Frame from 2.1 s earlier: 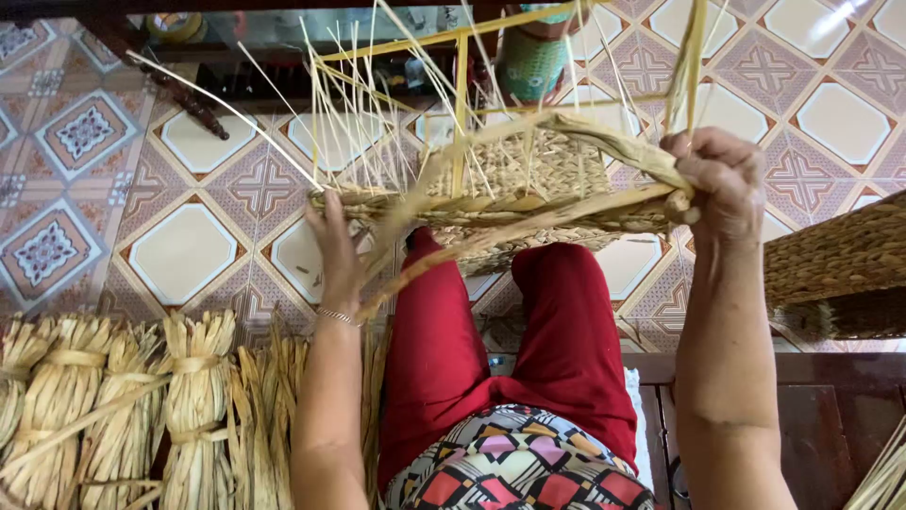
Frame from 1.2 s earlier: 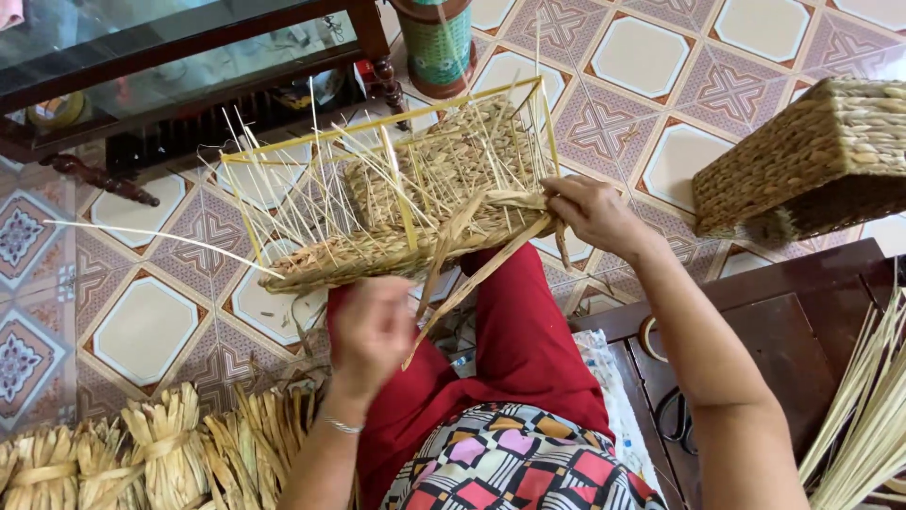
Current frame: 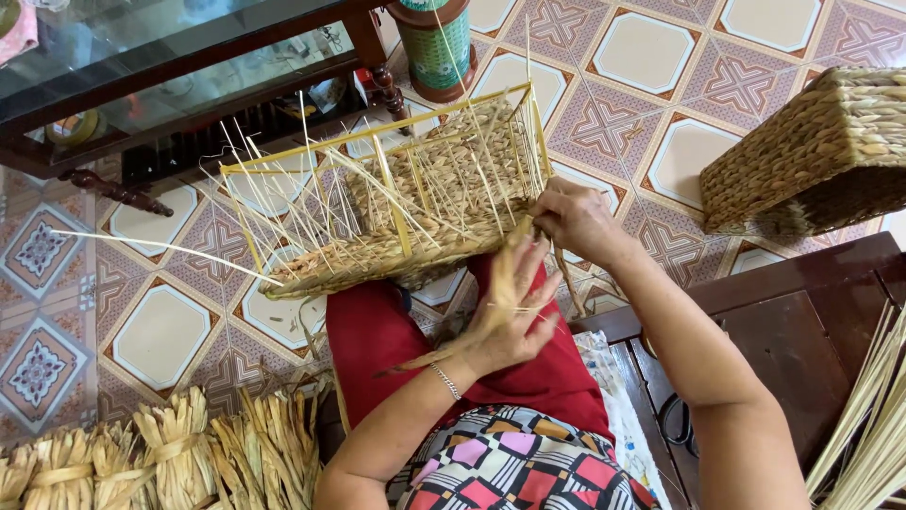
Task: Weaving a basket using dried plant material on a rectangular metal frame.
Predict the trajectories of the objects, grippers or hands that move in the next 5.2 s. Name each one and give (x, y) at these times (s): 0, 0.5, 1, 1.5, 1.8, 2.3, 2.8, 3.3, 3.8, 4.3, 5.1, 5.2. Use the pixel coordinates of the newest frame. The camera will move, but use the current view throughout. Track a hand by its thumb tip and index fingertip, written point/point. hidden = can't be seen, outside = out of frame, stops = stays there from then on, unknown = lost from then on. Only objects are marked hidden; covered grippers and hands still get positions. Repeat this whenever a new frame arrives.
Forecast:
left hand: (554, 313)/(565, 268) (480, 250)/(474, 249) (501, 272)/(531, 258) (505, 249)/(507, 241) (504, 248)/(502, 223) (518, 219)/(508, 213) (525, 299)/(542, 277) (484, 263)/(475, 232) (487, 269)/(484, 266) (477, 291)/(480, 280) (510, 223)/(504, 223) (490, 229)/(495, 241)
right hand: (537, 219)/(535, 213) (543, 208)/(552, 210) (534, 203)/(548, 161) (544, 234)/(521, 215) (536, 229)/(531, 220) (539, 227)/(533, 214) (527, 231)/(528, 224) (525, 247)/(514, 225) (529, 211)/(536, 212) (515, 223)/(514, 217) (523, 228)/(521, 223) (524, 222)/(517, 216)

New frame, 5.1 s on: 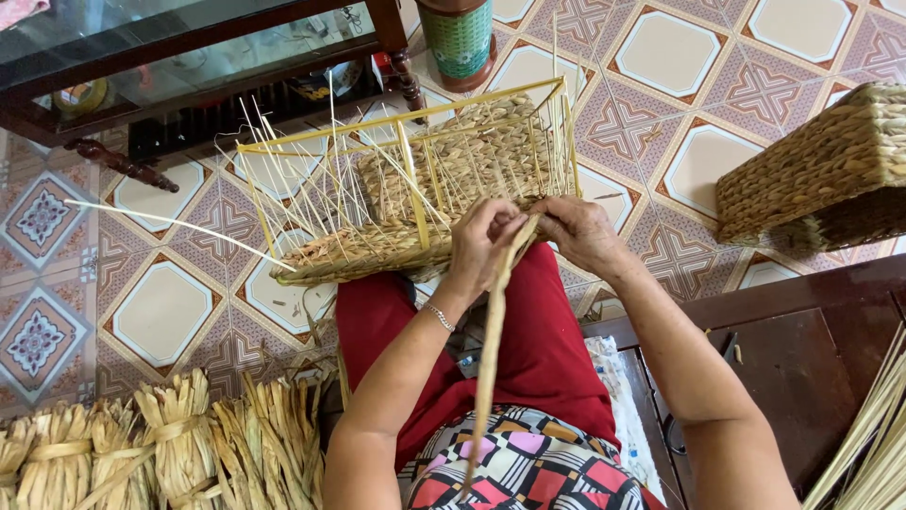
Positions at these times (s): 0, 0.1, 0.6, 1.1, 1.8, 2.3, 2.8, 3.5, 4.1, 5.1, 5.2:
long dried plant strand: hidden hidden hidden hidden hidden hidden hidden hidden hidden (275, 401) (287, 384)
left hand: (524, 216)/(518, 216) (503, 221)/(507, 233) (491, 258)/(476, 232) (483, 265)/(480, 265) (497, 245)/(496, 234) (496, 225)/(492, 226) (495, 248)/(485, 219) (486, 250)/(475, 254) (463, 302)/(447, 266) (294, 406)/(290, 404) (291, 396)/(287, 394)
right hand: (536, 222)/(534, 217) (538, 216)/(532, 209) (526, 241)/(521, 222) (527, 204)/(536, 211) (518, 241)/(506, 224) (520, 225)/(521, 219) (508, 226)/(516, 222) (518, 216)/(529, 218) (513, 213)/(520, 214) (519, 227)/(525, 223) (514, 229)/(519, 226)

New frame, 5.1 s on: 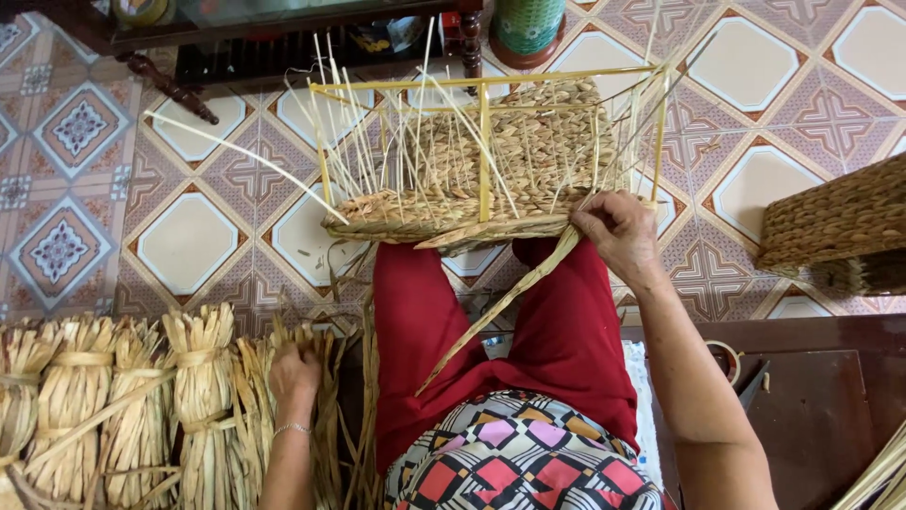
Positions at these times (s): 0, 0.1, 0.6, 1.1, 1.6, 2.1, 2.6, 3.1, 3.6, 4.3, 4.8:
long dried plant strand: (290, 347) (305, 333) (431, 279) (426, 236) (437, 240) (412, 254) (410, 293) (480, 309) (500, 286) (405, 245) (414, 238)
left hand: (308, 356)/(304, 353) (308, 345)/(304, 342) (451, 275)/(457, 266) (559, 226)/(561, 218) (559, 278)/(558, 223) (534, 212)/(533, 190) (539, 205)/(538, 204) (503, 210)/(509, 195) (504, 256)/(498, 256) (488, 230)/(490, 224) (502, 225)/(502, 218)
right hand: (577, 217)/(583, 213) (574, 217)/(580, 215) (579, 222)/(586, 220) (578, 238)/(581, 233) (570, 209)/(593, 187) (558, 224)/(555, 211) (565, 217)/(564, 206) (556, 233)/(552, 223) (551, 204)/(557, 207) (542, 235)/(532, 215) (547, 234)/(540, 222)

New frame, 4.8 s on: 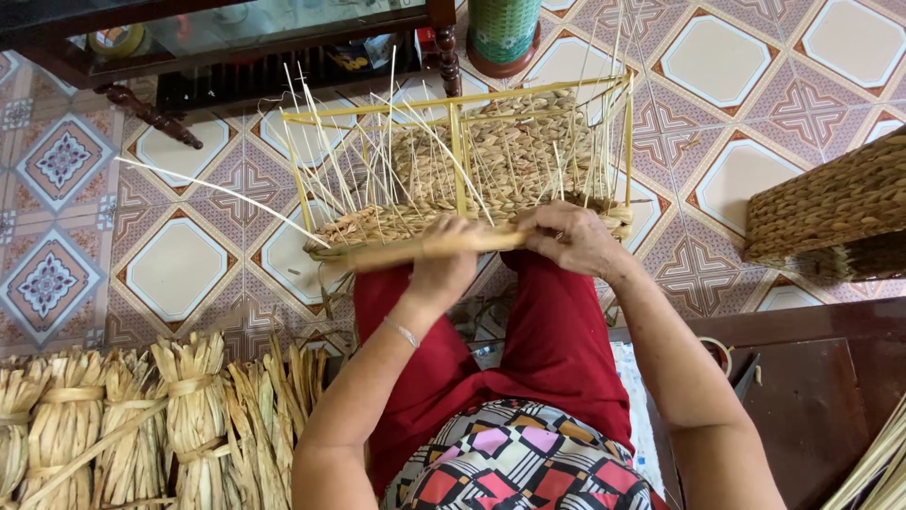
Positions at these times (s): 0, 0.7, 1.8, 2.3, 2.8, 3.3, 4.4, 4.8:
long dried plant strand: (396, 254) (363, 237) (395, 260) (394, 270) (391, 292) (369, 297) (458, 292) (480, 269)
left hand: (484, 235)/(484, 228) (486, 219)/(477, 229) (509, 220)/(506, 225) (487, 239)/(480, 233) (480, 274)/(487, 238) (466, 235)/(474, 228) (452, 224)/(461, 202) (470, 282)/(470, 258)
right hand: (528, 242)/(521, 230) (527, 230)/(520, 219) (515, 236)/(512, 224) (512, 216)/(518, 216) (507, 218)/(520, 212) (506, 233)/(496, 214) (498, 248)/(495, 229) (498, 220)/(504, 224)

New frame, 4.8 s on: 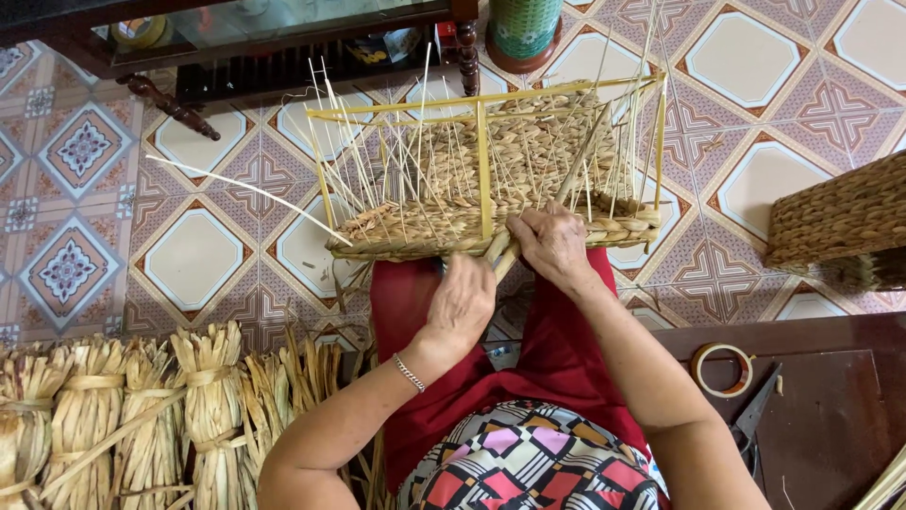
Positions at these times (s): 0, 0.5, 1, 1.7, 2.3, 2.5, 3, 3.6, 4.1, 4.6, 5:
partly woven basket on rectangular metal frame: (486, 170) (486, 168) (501, 168) (519, 169) (521, 172) (523, 172) (524, 186) (526, 182) (528, 180) (529, 178) (522, 172)
long dried plant strand: (495, 269) (471, 318) (471, 318) (489, 328) (475, 347) (406, 307) (461, 174) (513, 208) (527, 238) (476, 299) (461, 290)
left hand: (481, 281)/(481, 258) (434, 240)/(427, 232) (462, 247)/(458, 244) (471, 271)/(468, 270) (513, 323)/(530, 291) (493, 252)/(500, 238) (509, 218)/(509, 185) (507, 266)/(505, 269) (518, 292)/(514, 308) (438, 320)/(439, 330) (455, 306)/(428, 276)
right hand: (511, 220)/(517, 224) (608, 209)/(614, 195) (683, 183)/(678, 183) (550, 213)/(555, 212) (543, 217)/(537, 212) (543, 241)/(538, 224) (531, 221)/(532, 218) (519, 223)/(535, 221) (526, 219)/(532, 218) (516, 220)/(536, 202) (511, 233)/(513, 224)

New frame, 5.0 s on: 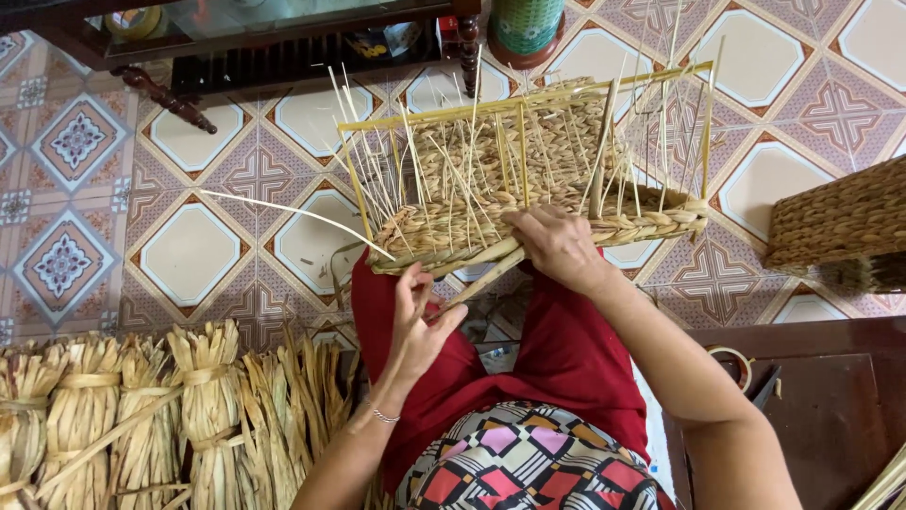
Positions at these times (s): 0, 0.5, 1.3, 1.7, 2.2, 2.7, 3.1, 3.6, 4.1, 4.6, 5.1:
long dried plant strand: (464, 293) (409, 295) (422, 336) (480, 286) (488, 272) (346, 309) (337, 272) (404, 260) (373, 280) hidden hidden
left hand: (457, 307)/(430, 276) (449, 315)/(460, 320) (526, 270)/(522, 261) (480, 257)/(469, 250) (478, 262)/(472, 254) (448, 254)/(451, 238) (486, 233)/(480, 233) (506, 296)/(503, 281) (451, 262)/(453, 256) (469, 250)/(460, 245) (473, 245)/(468, 248)
right hand: (515, 233)/(516, 224) (525, 246)/(525, 233) (517, 237)/(511, 227) (508, 255)/(508, 241) (517, 225)/(538, 200) (504, 251)/(497, 237) (510, 239)/(510, 230) (500, 243)/(500, 238) (492, 232)/(508, 229) (487, 246)/(480, 228) (495, 240)/(498, 231)

